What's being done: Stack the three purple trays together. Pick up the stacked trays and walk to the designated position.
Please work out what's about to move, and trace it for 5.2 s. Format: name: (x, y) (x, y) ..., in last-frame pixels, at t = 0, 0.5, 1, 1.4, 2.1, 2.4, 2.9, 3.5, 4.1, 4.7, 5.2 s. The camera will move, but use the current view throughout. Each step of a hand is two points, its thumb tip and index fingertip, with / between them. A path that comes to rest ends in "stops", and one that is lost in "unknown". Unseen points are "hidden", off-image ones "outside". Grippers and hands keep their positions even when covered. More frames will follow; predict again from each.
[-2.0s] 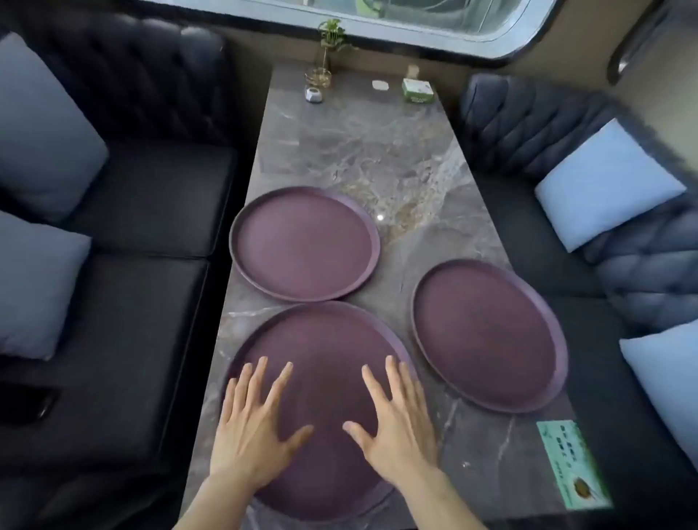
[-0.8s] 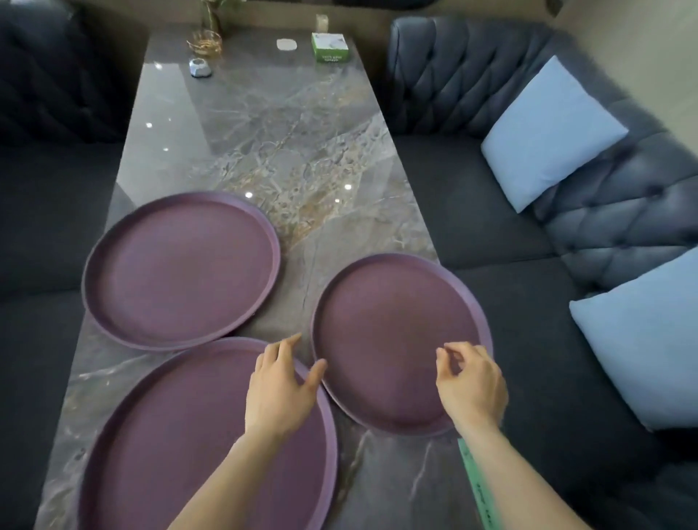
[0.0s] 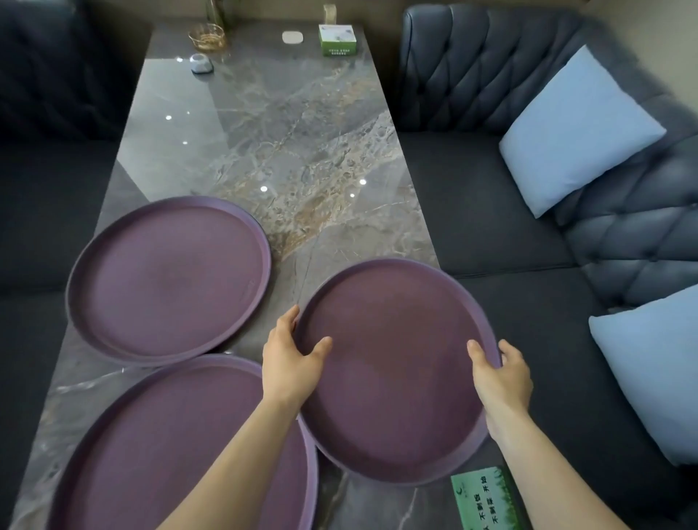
round purple tray: (395, 369) (250, 470) (203, 496) (216, 487) (223, 484) (225, 478) (218, 449) (218, 449) (218, 449) hidden hidden
round purple tray: (169, 280) (169, 280) (169, 280) (169, 280) (169, 280) (169, 280) (169, 280) (170, 278) (147, 423) outside (174, 528)
left hand: (328, 338)/(295, 305) (136, 458)/(119, 421) (77, 499)/(62, 464) (101, 500)/(76, 452) (113, 492)/(95, 454) (99, 478)/(75, 454) (70, 313)/(45, 320) (86, 283)/(55, 292) outside (39, 519)/(34, 494) (39, 517)/(33, 498)
right hand: (472, 341)/(501, 340) (340, 452)/(370, 439) (276, 493)/(314, 466) (300, 493)/(319, 459) (309, 491)/(313, 459) (300, 467)/(311, 457) (261, 306)/(276, 298) (245, 259)/(263, 261) (278, 398)/(290, 416) (299, 513)/outside (301, 509)/(305, 528)

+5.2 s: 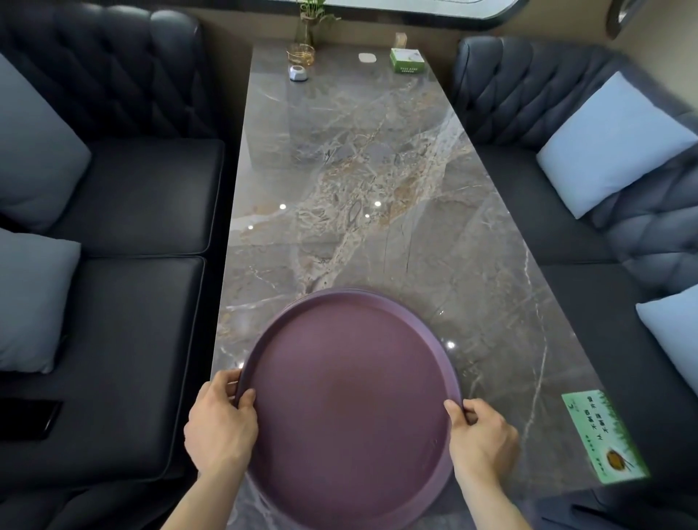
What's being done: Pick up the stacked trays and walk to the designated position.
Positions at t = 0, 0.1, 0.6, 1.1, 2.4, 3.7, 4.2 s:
round purple tray: (349, 411) (349, 409) (350, 404) (350, 402) (315, 281) outside hidden
left hand: (247, 390)/(241, 376) (246, 388)/(241, 375) (249, 382)/(242, 373) (250, 381)/(241, 373) (164, 228)/(122, 211) unknown
right hand: (452, 401)/(458, 415) (451, 403)/(457, 416) (450, 393)/(456, 406) (446, 392)/(455, 405) (423, 230)/(470, 214) unknown

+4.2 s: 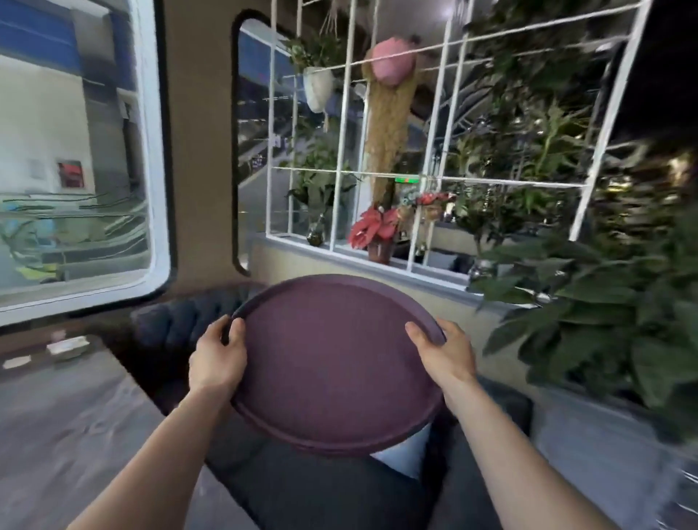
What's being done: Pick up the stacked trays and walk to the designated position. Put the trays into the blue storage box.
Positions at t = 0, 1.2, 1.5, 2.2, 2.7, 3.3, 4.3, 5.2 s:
left hand: (237, 319)/(230, 317) outside unknown

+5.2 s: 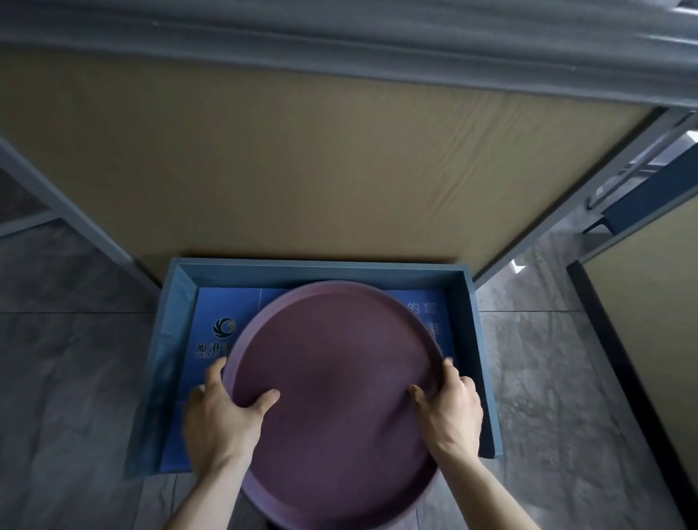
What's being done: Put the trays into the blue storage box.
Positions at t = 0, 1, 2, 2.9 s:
left hand: (281, 394)/(224, 364) (273, 404)/(219, 386) (282, 417)/(236, 362) (326, 448)/(289, 361)
right hand: (413, 386)/(454, 358) (407, 389)/(443, 366) (407, 392)/(446, 362) (360, 451)/(384, 354)

